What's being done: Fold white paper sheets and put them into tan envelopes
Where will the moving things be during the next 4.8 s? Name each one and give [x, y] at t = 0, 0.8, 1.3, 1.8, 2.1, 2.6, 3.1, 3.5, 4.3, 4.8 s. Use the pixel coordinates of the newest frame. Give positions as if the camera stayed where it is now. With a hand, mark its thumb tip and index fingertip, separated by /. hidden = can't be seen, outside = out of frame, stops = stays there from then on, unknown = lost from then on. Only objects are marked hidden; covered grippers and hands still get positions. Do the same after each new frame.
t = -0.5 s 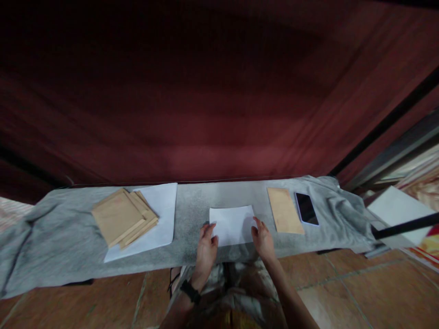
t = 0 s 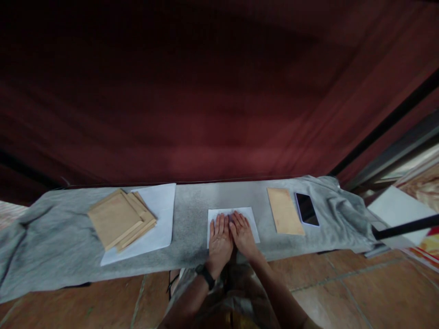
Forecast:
left hand: [226, 234]/[228, 219] [222, 228]/[217, 214] [237, 230]/[233, 216] [225, 235]/[219, 220] [221, 235]/[212, 220] [236, 230]/[233, 215] [229, 228]/[224, 213] [230, 228]/[225, 213] [233, 234]/[230, 220] [226, 241]/[220, 223]
right hand: [233, 226]/[231, 217] [233, 223]/[234, 211] [241, 226]/[244, 213] [233, 229]/[233, 216] [238, 238]/[241, 222] [244, 242]/[246, 224] [234, 228]/[234, 216] [238, 224]/[239, 212] stops

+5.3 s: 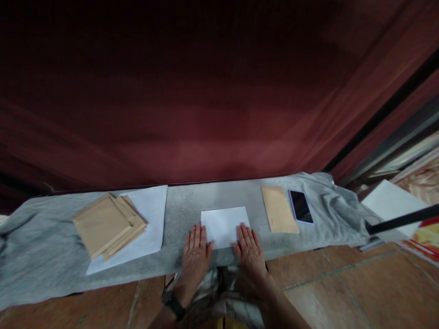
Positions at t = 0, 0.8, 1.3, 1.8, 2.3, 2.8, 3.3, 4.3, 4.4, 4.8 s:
folded white paper sheet: [225, 228] [226, 228] [223, 231] [221, 222] [221, 229] [232, 212] [225, 224] stops
left hand: [212, 244]/[207, 228] [213, 224]/[215, 214] [210, 220]/[213, 217] [208, 232]/[205, 232] [201, 232]/[203, 233] [199, 228]/[202, 222] [208, 228]/[203, 218] [226, 238]/[226, 224] [229, 237]/[230, 224] [235, 250]/[231, 229]
right hand: [236, 245]/[239, 228] [236, 245]/[238, 228] [238, 245]/[238, 229] [243, 244]/[239, 226] [245, 248]/[229, 238] [249, 225]/[246, 230] [247, 232]/[250, 222] [232, 227]/[230, 214] stops

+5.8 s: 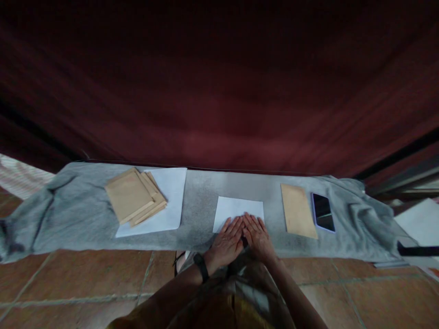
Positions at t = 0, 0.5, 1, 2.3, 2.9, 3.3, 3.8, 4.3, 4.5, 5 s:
folded white paper sheet: [239, 217] [239, 217] [239, 216] [232, 212] [239, 217] [242, 218] [239, 219] [244, 221] stops
left hand: [243, 242]/[247, 225] [243, 218]/[243, 204] [227, 221]/[221, 206] [225, 214]/[224, 209] [222, 225]/[223, 213] [223, 225]/[225, 218] [226, 229]/[216, 217] [227, 228]/[223, 223] [223, 226]/[221, 224] [228, 236]/[224, 235]
right hand: [245, 232]/[241, 218] [246, 239]/[243, 223] [260, 225]/[262, 214] unknown

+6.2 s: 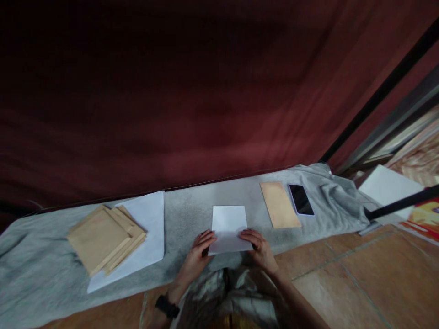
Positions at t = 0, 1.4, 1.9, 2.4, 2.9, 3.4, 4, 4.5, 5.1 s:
folded white paper sheet: [230, 229] [229, 220] stops
left hand: [208, 251]/[216, 240] [214, 225]/[213, 219] [222, 228]/[225, 216] [234, 235]/[230, 219] [229, 234]/[229, 219] [227, 230]/[226, 216] [237, 233]/[236, 218] [238, 231]/[235, 218] [232, 230]/[225, 215]
right hand: [250, 249]/[239, 239] [244, 218]/[245, 217] [243, 215]/[245, 213] [243, 214]/[245, 211] [234, 232]/[234, 218] [239, 235]/[241, 219] [233, 223]/[231, 214] [241, 226]/[240, 212] [247, 226]/[244, 214]

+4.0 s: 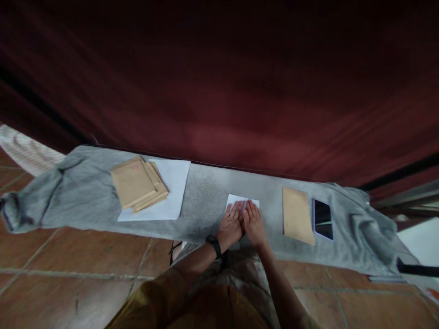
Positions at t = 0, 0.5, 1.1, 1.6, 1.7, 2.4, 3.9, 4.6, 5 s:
left hand: [246, 224]/[249, 209] [247, 222]/[248, 209] [242, 219]/[240, 203] [251, 218]/[255, 205] [253, 218]/[258, 206] [238, 212]/[235, 199] [233, 220]/[238, 213] [232, 223]/[239, 216] [235, 220]/[240, 219]
right hand: [246, 213]/[245, 204] [252, 219]/[255, 206] [257, 221]/[258, 209] [258, 221]/[257, 209] [257, 221]/[257, 209] [259, 221]/[258, 209] [253, 212]/[255, 202] [250, 220]/[249, 210] [254, 223]/[249, 215]

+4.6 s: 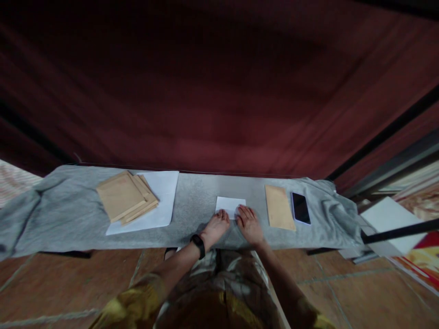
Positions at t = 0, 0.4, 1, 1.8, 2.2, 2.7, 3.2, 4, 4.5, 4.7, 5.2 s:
folded white paper sheet: [230, 208] [231, 208] [227, 211] [228, 217] stops
left hand: [222, 223]/[229, 216] [224, 219]/[229, 218] [220, 215]/[220, 211] [217, 215]/[218, 211] [219, 209]/[222, 200] [230, 229]/[228, 214] [224, 229]/[221, 214] [227, 218]/[223, 204] [223, 219]/[222, 205] [225, 219]/[222, 205] [226, 219]/[222, 204]
right hand: [238, 218]/[237, 209] [241, 218]/[237, 213] [237, 216]/[235, 218] [243, 216]/[242, 219] [238, 218]/[238, 224] [239, 218]/[238, 215] [234, 223]/[237, 210] [237, 224]/[240, 211] [227, 218]/[228, 207] [229, 219]/[231, 207] [237, 221]/[241, 208]

